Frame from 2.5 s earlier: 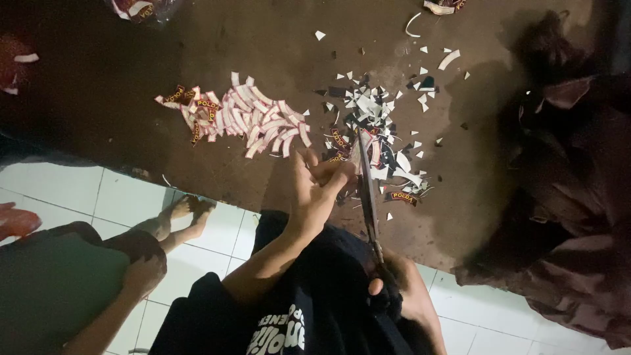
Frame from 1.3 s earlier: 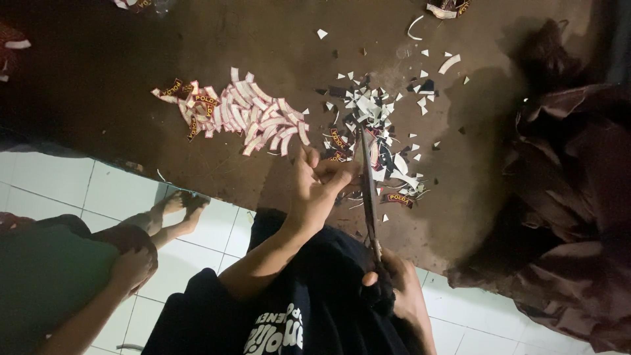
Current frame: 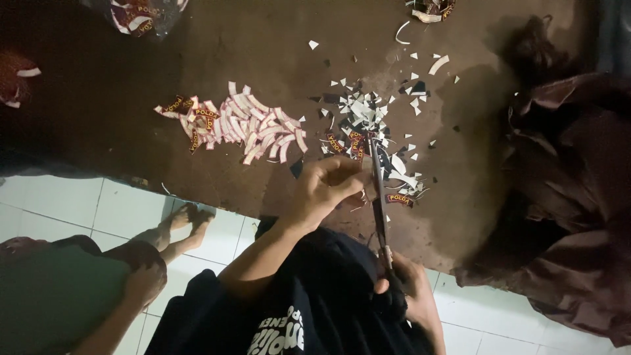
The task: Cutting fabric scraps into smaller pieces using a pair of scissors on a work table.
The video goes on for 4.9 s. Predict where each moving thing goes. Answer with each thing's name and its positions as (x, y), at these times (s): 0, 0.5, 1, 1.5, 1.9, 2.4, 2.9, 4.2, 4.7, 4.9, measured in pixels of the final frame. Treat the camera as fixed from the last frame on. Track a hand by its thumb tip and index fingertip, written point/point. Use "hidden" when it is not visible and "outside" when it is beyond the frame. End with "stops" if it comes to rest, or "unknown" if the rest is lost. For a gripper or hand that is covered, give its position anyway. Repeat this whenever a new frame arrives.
large dark scissors: (383, 239) (384, 243) (383, 239) (387, 240) (389, 240) (393, 236) (407, 224) (401, 224) (410, 199) (449, 185)
curved maroon patch with white backing: (367, 173) (373, 187) (376, 192) (383, 201) (387, 203) (391, 204) (369, 174) hidden hidden hidden
curved maroon patch with white backing: hidden hidden hidden hidden hidden hidden hidden hidden (369, 151) (393, 190)
left hand: (364, 184)/(367, 173) (370, 187)/(375, 189) (372, 190)/(379, 189) (378, 198)/(385, 194) (378, 188)/(386, 185) (385, 189)/(391, 183) (363, 170)/(363, 162) (332, 133)/(335, 136) (350, 165)/(354, 161) (365, 209)/(370, 203)
right hand: (377, 282)/(385, 283) (389, 292)/(386, 287) (380, 286)/(383, 281) (376, 283)/(392, 285) (384, 288)/(394, 287) (387, 284)/(392, 283) (393, 261)/(401, 273) (386, 256)/(385, 266) (397, 237)/(389, 226) (411, 214)/(407, 223)

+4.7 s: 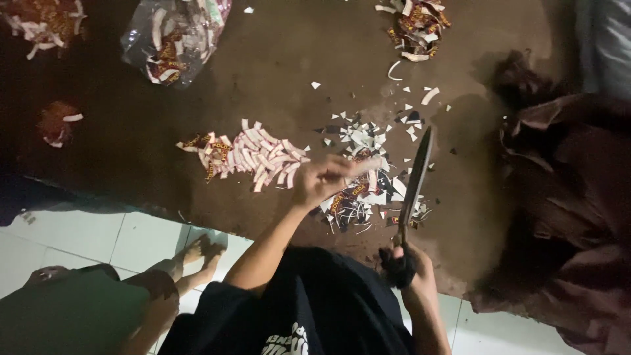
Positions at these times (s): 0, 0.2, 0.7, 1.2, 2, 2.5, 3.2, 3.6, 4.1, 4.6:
large dark scissors: (407, 213) (435, 192) (455, 182) (401, 231) (386, 245) (385, 247) (383, 245) (386, 246) (399, 233) (387, 244)
curved maroon patch with white backing: (363, 168) (388, 203) (382, 222) (359, 190) (361, 195) (360, 195) (357, 196) (359, 196) (357, 194) (342, 173)
left hand: (347, 181)/(350, 177) (363, 222)/(366, 216) (378, 225)/(384, 199) (363, 197)/(371, 190) (361, 200)/(369, 199) (362, 200)/(368, 198) (358, 200)/(365, 196) (357, 200)/(364, 196) (358, 196)/(359, 177) (346, 185)/(336, 162)
right hand: (396, 248)/(390, 242) (401, 220)/(401, 230) (400, 214)/(409, 221) (409, 300)/(392, 287) (389, 300)/(393, 298) (389, 303)/(396, 300) (389, 303)/(395, 301) (388, 300)/(395, 298) (392, 277)/(401, 289) (395, 302)/(394, 299)

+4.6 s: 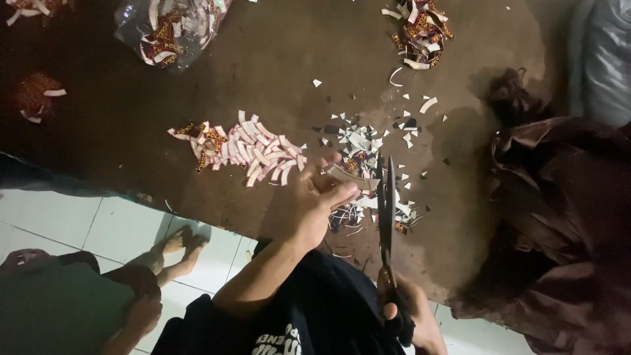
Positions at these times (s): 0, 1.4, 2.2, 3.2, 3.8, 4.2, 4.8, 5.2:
left hand: (352, 190)/(343, 166) (361, 201)/(363, 188) (366, 200)/(369, 188) (351, 187)/(351, 174) (347, 192)/(345, 168) (350, 195)/(347, 171) stops
right hand: (393, 310)/(388, 305) (384, 305)/(388, 306) (385, 306)/(390, 304) (394, 315)/(386, 312) (388, 312)/(389, 310) (380, 306)/(390, 307) (388, 312)/(392, 311) (385, 314)/(391, 312)

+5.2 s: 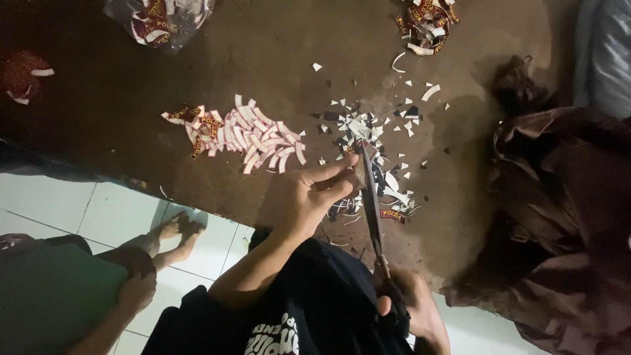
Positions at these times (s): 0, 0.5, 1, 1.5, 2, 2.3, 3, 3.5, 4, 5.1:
large dark scissors: (378, 245) (379, 245) (379, 242) (381, 239) (381, 238) (382, 236) (383, 241) (385, 236) (388, 242) (399, 239)
curved maroon patch with white backing: (359, 170) (360, 171) (360, 172) (368, 176) (370, 178) (370, 182) (375, 198) (377, 201) (385, 209) (397, 217)
left hand: (351, 182)/(351, 160) (353, 184)/(352, 159) (353, 185)/(355, 164) (362, 191)/(354, 154) (362, 192)/(353, 164) (364, 197)/(351, 172) (367, 197)/(373, 191) (368, 193)/(377, 188) (376, 192)/(382, 187) (389, 201)/(394, 199)
right hand: (384, 303)/(388, 301) (386, 301)/(388, 299) (381, 298)/(383, 296) (380, 293)/(383, 288) (375, 291)/(382, 285) (371, 286)/(381, 284) (379, 297)/(383, 291) (374, 288)/(387, 287) (382, 294)/(390, 291) (384, 280)/(392, 289)

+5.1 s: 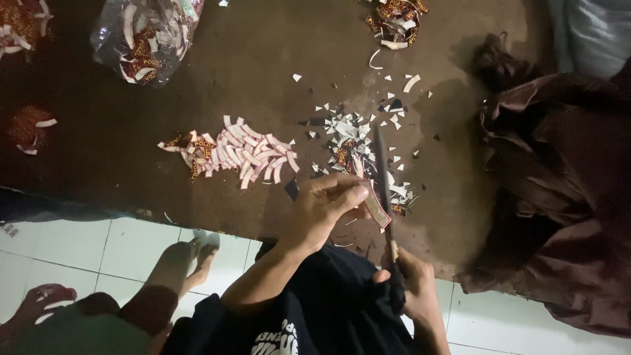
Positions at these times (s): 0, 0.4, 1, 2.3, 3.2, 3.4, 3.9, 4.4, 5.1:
large dark scissors: (388, 229) (398, 221) (397, 220) (382, 221) (395, 207) (429, 175) (447, 169) (445, 167) (368, 222)
curved maroon patch with white backing: (375, 206) (355, 181) hidden hidden hidden hidden hidden hidden hidden
curved maroon POLDA patch with white backing: hidden hidden (319, 183) (328, 169) (335, 167) (351, 188) (366, 199) (363, 203) (325, 168)
left hand: (364, 192)/(370, 190) (349, 181)/(344, 177) (292, 171)/(273, 128) (341, 170)/(343, 161) (347, 177)/(339, 156) (371, 197)/(362, 180) (353, 188)/(359, 183) (360, 216)/(352, 205) (343, 177)/(346, 181)
right hand: (377, 271)/(390, 279) (384, 256)/(394, 270) (384, 252)/(385, 262) (373, 252)/(374, 266) (377, 242)/(377, 249) (366, 214)/(379, 215) (378, 206)/(390, 209) (377, 213)/(390, 212) (374, 285)/(370, 270)

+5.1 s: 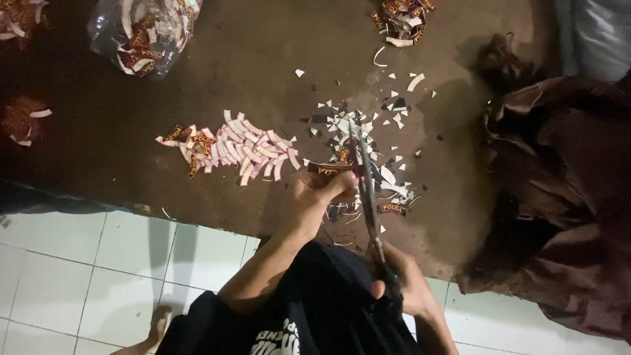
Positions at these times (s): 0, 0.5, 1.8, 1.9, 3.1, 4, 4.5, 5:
large dark scissors: (373, 225) (371, 230) (375, 235) (376, 236) (374, 234) (394, 224) (371, 235) (369, 232)
curved maroon POLDA patch with white backing: (331, 170) (330, 173) (342, 182) (351, 187) (343, 184) (338, 171) (329, 165) (332, 170)
left hand: (350, 179)/(352, 183) (350, 181)/(351, 178) (350, 185)/(351, 173) (356, 192)/(358, 184) (351, 184)/(354, 187) (336, 167)/(337, 159) (336, 177)/(338, 166) (342, 182)/(341, 167)
right hand: (378, 289)/(372, 272) (378, 290)/(385, 282) (381, 294)/(380, 285) (382, 292)/(378, 284) (380, 289)/(385, 287) (399, 290)/(387, 274) (378, 295)/(378, 288) (370, 288)/(376, 285)

